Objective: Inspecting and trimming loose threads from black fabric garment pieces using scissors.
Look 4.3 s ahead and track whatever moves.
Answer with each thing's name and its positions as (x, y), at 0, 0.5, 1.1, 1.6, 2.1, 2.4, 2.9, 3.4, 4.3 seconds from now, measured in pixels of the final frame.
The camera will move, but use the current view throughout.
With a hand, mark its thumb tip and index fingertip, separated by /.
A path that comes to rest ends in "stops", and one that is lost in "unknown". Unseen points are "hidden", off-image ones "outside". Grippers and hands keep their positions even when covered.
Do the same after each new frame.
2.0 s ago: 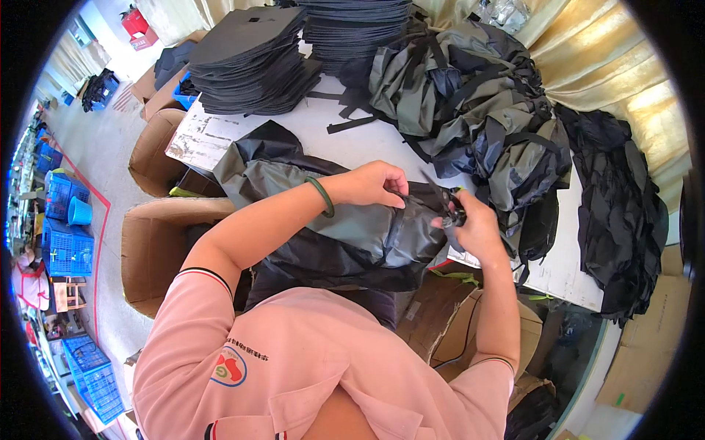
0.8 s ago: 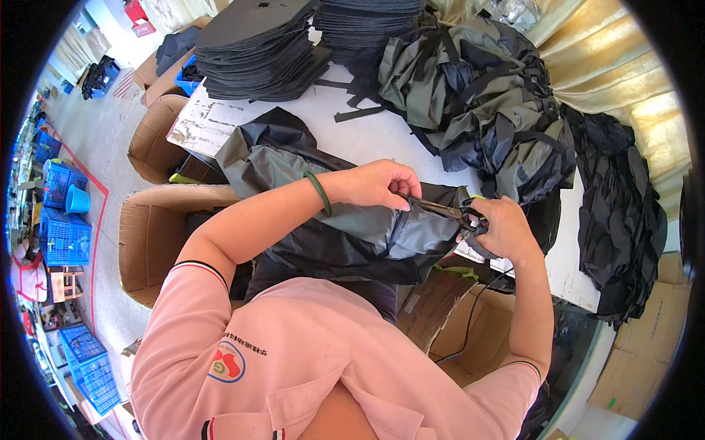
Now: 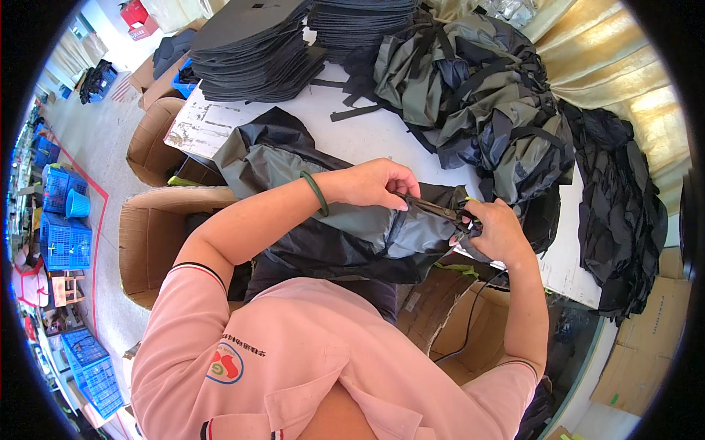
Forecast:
large black-handled scissors: (455, 217) (460, 219) (425, 262) (407, 273) (411, 275) (437, 277) (426, 233) (434, 255) (434, 257)
olive and black fabric piece: (336, 214) (337, 216) (335, 192) (328, 197) (332, 199) (336, 198) (326, 197) (330, 199) (332, 201)
left hand: (403, 212)/(413, 202) (404, 213)/(414, 203) (365, 236)/(365, 232) (362, 264)/(361, 255) (368, 246)/(368, 243) (366, 250)/(365, 244) (380, 248)/(385, 234) (387, 252)/(389, 242) (388, 254)/(388, 246)
right hand: (462, 239)/(473, 222) (473, 237)/(478, 222) (418, 271)/(424, 256) (406, 280)/(419, 267) (417, 279)/(418, 270) (427, 281)/(436, 272) (401, 250)/(411, 242) (446, 279)/(456, 259) (452, 278)/(457, 260)

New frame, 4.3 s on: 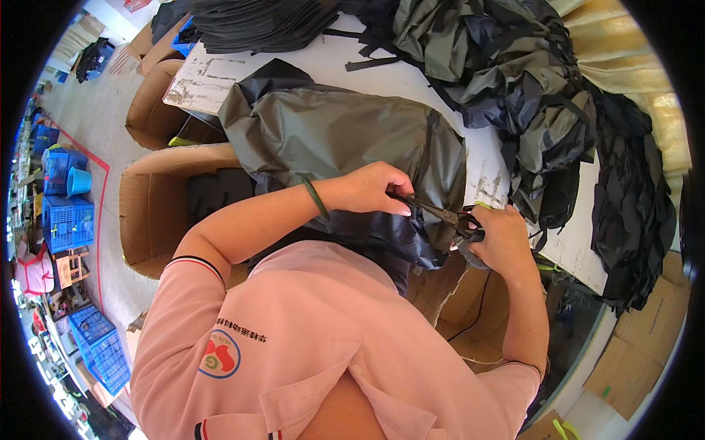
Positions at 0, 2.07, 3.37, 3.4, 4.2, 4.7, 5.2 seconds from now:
large black-handled scissors: (455, 220) (427, 178) (637, 153) (634, 166) (460, 193) (447, 204) (503, 123)
olive and black fabric piece: (347, 154) (114, 106) hidden hidden hidden hidden hidden
olive and black fabric piece: hidden hidden (520, 82) (505, 90) (374, 206) (346, 152) (368, 160)
left hand: (407, 214)/(407, 205) (60, 94)/(60, 91) (444, 71)/(460, 42) (398, 64)/(422, 37) (336, 215)/(374, 178) (288, 46)/(306, 52) (272, 58)/(267, 42)
right hand: (473, 244)/(480, 226) (406, 196)/(419, 182) (592, 128)/(602, 129) (590, 141)/(601, 143) (438, 201)/(454, 198) (429, 207)/(447, 204) (483, 129)/(500, 115)

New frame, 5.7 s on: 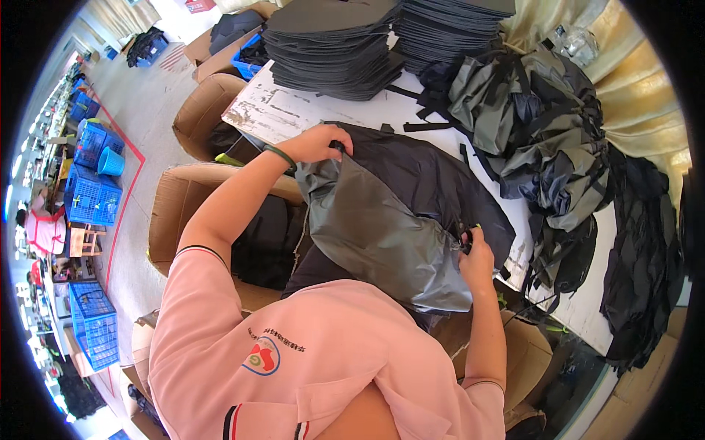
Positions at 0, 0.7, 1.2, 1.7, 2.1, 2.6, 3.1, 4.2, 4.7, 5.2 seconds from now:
large black-handled scissors: (465, 238) (507, 250) (505, 250) (433, 208) (416, 198) (420, 202) (425, 205) (440, 299) (439, 297) (463, 295)
olive and black fabric piece: (399, 214) (411, 225) (407, 228) (392, 229) (384, 230) (387, 231) (387, 232) (402, 218) (398, 214) (392, 205)
left hand: (337, 160)/(350, 152) (351, 166)/(355, 158) (364, 165)/(375, 154) (372, 180)/(377, 171) (374, 183)/(377, 176) (375, 183)/(377, 177) (378, 183)/(381, 179) (284, 170)/(284, 175) (309, 194)/(314, 198) (290, 177)/(307, 174)
right hand: (462, 254)/(471, 236) (497, 260)/(512, 249) (495, 259)/(508, 247) (433, 233)/(455, 211) (417, 227)/(436, 201) (419, 230)/(440, 207) (425, 228)/(443, 209) (438, 313)/(445, 291) (433, 301)/(438, 290) (451, 293)/(460, 289)

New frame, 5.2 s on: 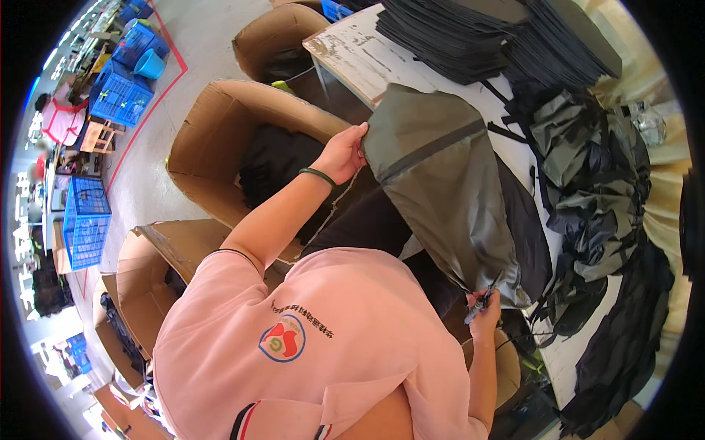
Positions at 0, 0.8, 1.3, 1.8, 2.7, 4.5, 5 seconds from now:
large black-handled scissors: (481, 301) (507, 276) (598, 241) (585, 232) (637, 221) hidden hidden
olive and black fabric piece: (454, 192) (258, 13) hidden hidden hidden hidden hidden
bunch of olive and black fabric pieces: (589, 187) (589, 187) (589, 187) (596, 194) (596, 180) (637, 333) hidden
left hand: (364, 127)/(381, 130) outside (423, 26)/(424, 27) (583, 197)/(580, 168) (630, 164)/(630, 157) (563, 155)/(591, 140) (624, 234)/(645, 192)
right hand: (470, 296)/(481, 295) (491, 272)/(504, 269) (593, 232)/(607, 243) (585, 233)/(597, 235) (639, 206)/(638, 215) unknown

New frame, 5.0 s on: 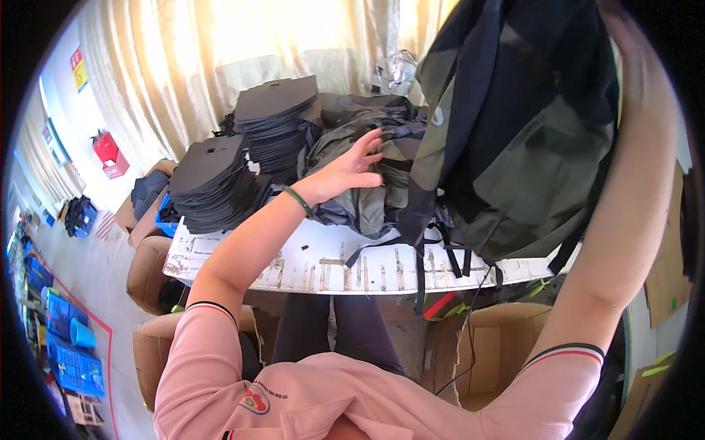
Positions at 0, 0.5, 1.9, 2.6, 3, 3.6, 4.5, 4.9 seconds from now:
large black-handled scissors: hidden hidden (405, 264) (398, 224) (402, 280) (446, 267) (388, 287) (389, 287)
olive and black fabric piece: hidden (347, 83) (329, 314) (323, 298) (323, 275) (335, 298) (321, 319) (321, 318)
left hand: (381, 179)/(380, 132) (279, 81)/(280, 73) (349, 285)/(349, 274) (312, 244)/(311, 240) (346, 303)/(345, 288) (341, 303)/(345, 294) (347, 314)/(354, 304) (346, 315)/(353, 305)

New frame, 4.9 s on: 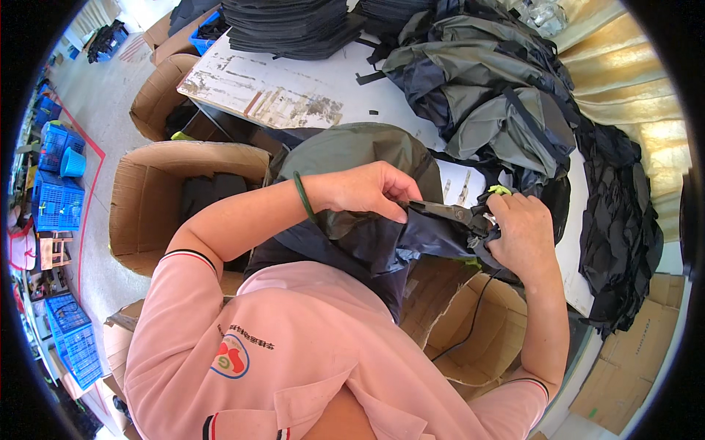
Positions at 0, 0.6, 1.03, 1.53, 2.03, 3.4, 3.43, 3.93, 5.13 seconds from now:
large black-handled scissors: (468, 218) (489, 209) (483, 212) (493, 209) (495, 213) (423, 225) (423, 225) (440, 222) (439, 147)
olive and black fabric piece: (369, 211) (366, 211) (359, 195) (352, 194) (346, 205) (341, 196) (341, 196) (338, 198) (184, 99)
left hand: (402, 223)/(417, 216) (414, 224)/(429, 214) (290, 245)/(300, 234) (309, 245)/(312, 235) (289, 255)/(277, 246) (357, 228)/(362, 222) (358, 228)/(363, 222) (341, 215)/(345, 208) (126, 51)/(134, 48)
right hand: (500, 228)/(501, 216) (474, 227)/(487, 202) (474, 221)/(482, 205) (477, 219)/(488, 211) (479, 219)/(488, 211) (452, 240)/(447, 215) (452, 240)/(446, 215) (454, 234)/(463, 217) (430, 154)/(445, 141)

